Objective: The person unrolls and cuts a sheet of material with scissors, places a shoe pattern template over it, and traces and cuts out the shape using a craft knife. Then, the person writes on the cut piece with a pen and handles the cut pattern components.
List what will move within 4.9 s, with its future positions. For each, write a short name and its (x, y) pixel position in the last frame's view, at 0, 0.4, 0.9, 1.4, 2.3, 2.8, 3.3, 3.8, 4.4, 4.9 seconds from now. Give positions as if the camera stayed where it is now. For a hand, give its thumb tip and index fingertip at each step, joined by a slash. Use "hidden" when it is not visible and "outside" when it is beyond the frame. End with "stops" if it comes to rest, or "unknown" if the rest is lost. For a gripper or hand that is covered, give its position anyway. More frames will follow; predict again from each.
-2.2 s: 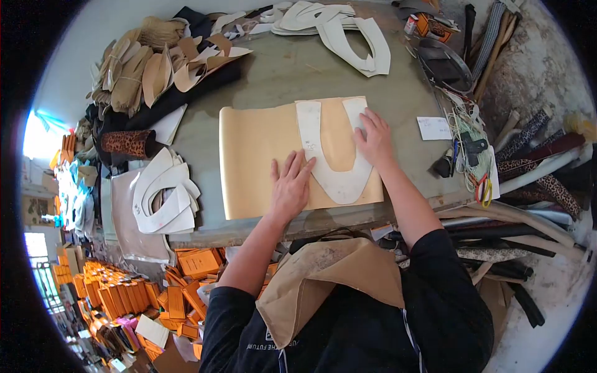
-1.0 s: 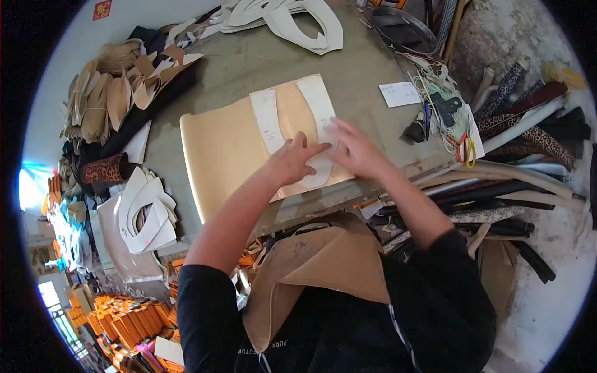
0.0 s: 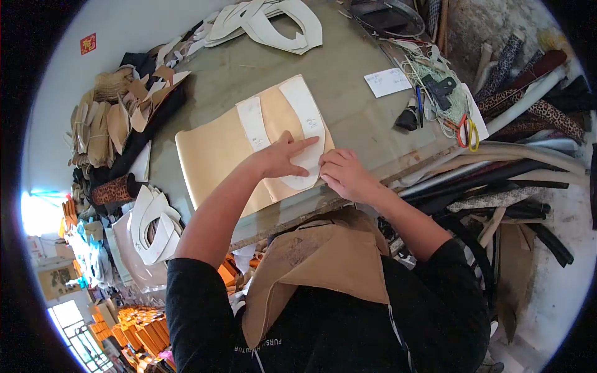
white U-shaped shoe pattern template: (307, 162) (306, 163) (279, 145) (275, 138) (278, 141) (270, 138) (269, 140) (270, 137) (276, 134) (276, 135)
left hand: (304, 177)/(316, 140) (304, 177)/(314, 143) (277, 88)/(274, 73) (283, 100)/(283, 84) (282, 112)/(283, 95) (247, 115)/(241, 96) (241, 111)/(239, 106) (252, 106)/(250, 94) (288, 96)/(288, 82) (289, 103)/(291, 88)
right hand: (325, 180)/(325, 175) (309, 126)/(304, 117) (299, 129)/(297, 110) (301, 132)/(299, 114) stops

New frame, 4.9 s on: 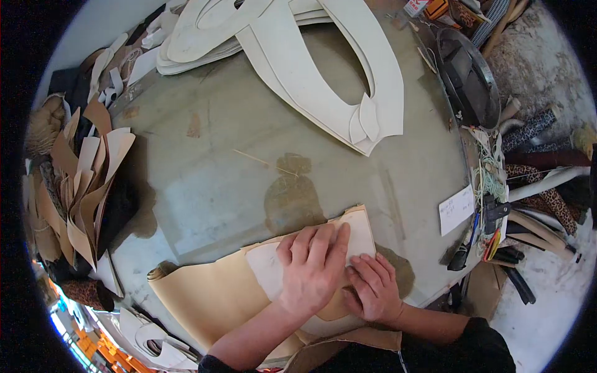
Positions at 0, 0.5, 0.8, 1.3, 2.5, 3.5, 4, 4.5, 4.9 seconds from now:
white U-shaped shoe pattern template: (328, 325) (349, 319) (348, 324) (343, 331) (344, 335) (344, 335) (342, 328) (338, 311) (341, 326)
tan sheet of material: (250, 294) (250, 294) (250, 294) (256, 300) (263, 308) (264, 311) (265, 317) (263, 311) (266, 321)
left hand: (337, 256)/(343, 230) (350, 292)/(347, 263) (347, 290)/(347, 265) (347, 300)/(347, 278) (327, 347)/(322, 340) stops
right hand: (346, 290)/(348, 271) (375, 222)/(373, 204) (372, 218)/(369, 193) (354, 262)/(360, 234) (370, 233)/(358, 212) (366, 224)/(358, 207) (366, 268)/(373, 268) stops

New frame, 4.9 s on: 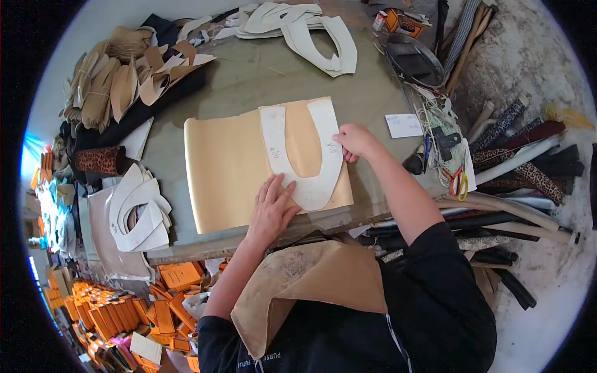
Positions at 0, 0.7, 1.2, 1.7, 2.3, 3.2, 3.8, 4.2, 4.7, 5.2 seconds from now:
white U-shaped shoe pattern template: (312, 190) (312, 190) (312, 190) (311, 190) (313, 189) (315, 190) (316, 195) (317, 189) (317, 190) (325, 162)
right hand: (334, 135)/(338, 146) (332, 137)/(341, 148) (333, 135)/(340, 148) (334, 135)/(339, 144) (334, 136)/(343, 127) (328, 135)/(328, 114) (341, 206)/(340, 201) (338, 201)/(340, 198) (348, 150)/(350, 147) (333, 103)/(332, 93)

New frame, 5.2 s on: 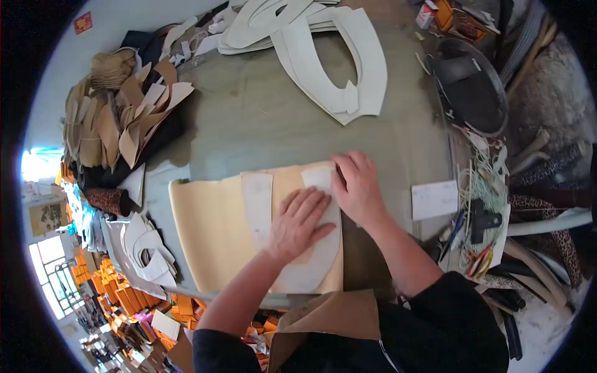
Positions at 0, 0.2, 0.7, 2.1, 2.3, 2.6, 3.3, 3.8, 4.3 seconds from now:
white U-shaped shoe pattern template: (308, 269) (308, 256) (307, 245) (285, 255) (281, 254) (283, 257) (280, 249) (276, 243) (275, 234)
left hand: (331, 226)/(327, 197) (331, 224)/(328, 198) (330, 225)/(327, 202) (320, 237)/(322, 223) (292, 231)/(290, 217) (274, 222)/(269, 203) (276, 223)/(273, 205) (261, 214)/(259, 198) (247, 183)/(245, 175)
right hand: (336, 173)/(335, 157) (337, 179)/(332, 163) (329, 174)/(325, 161) (264, 186)/(254, 163) (265, 190)/(255, 166) (266, 190)/(259, 174) (270, 191)/(260, 178) (272, 190)/(266, 177) (271, 201)/(271, 191)

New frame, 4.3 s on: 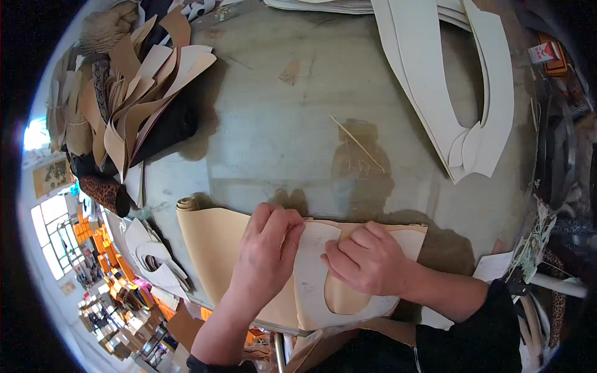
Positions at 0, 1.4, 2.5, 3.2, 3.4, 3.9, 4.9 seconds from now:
left hand: (299, 232)/(297, 221) (305, 269)/(311, 256) (319, 251)/(313, 221) (317, 245)/(307, 207) (320, 246)/(305, 207) (320, 243)/(306, 199) (328, 250)/(318, 229)
right hand: (331, 259)/(334, 251) (331, 258)/(335, 252) (367, 322)/(376, 320) (355, 332)/(374, 325) (354, 330)/(379, 319) (348, 331)/(383, 314) (349, 331)/(385, 311)

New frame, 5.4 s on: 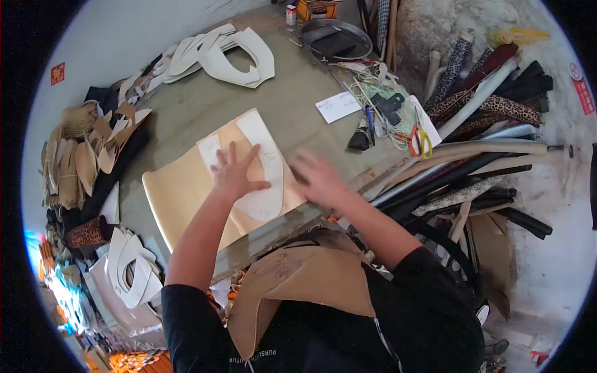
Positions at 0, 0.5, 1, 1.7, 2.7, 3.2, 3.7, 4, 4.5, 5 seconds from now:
white U-shaped shoe pattern template: (263, 200) (262, 202) (265, 198) (271, 195) (264, 202) (268, 204) (277, 196) (278, 185) (251, 200) (252, 200)
black-handled craft knife: (359, 138) (356, 140) (327, 214) (287, 219) (293, 167) (255, 82) (282, 109) (280, 105) (273, 104) (253, 114)
left hand: (269, 187)/(257, 142) (266, 192)/(256, 147) (262, 204)/(279, 186) (255, 208)/(281, 204) (272, 156)/(254, 121) (272, 162)/(254, 126) (281, 162)/(255, 131) (263, 139)/(255, 124) (263, 136)/(256, 119) (263, 137)/(256, 129)
right hand: (294, 187)/(295, 158) (345, 141)/(356, 127) (313, 215)/(325, 199) (274, 216)/(288, 212) (280, 170)/(288, 164) (246, 91)/(252, 83) (277, 117)/(273, 110) (277, 110)/(272, 104) (271, 109)/(266, 104) (254, 115)/(244, 114)

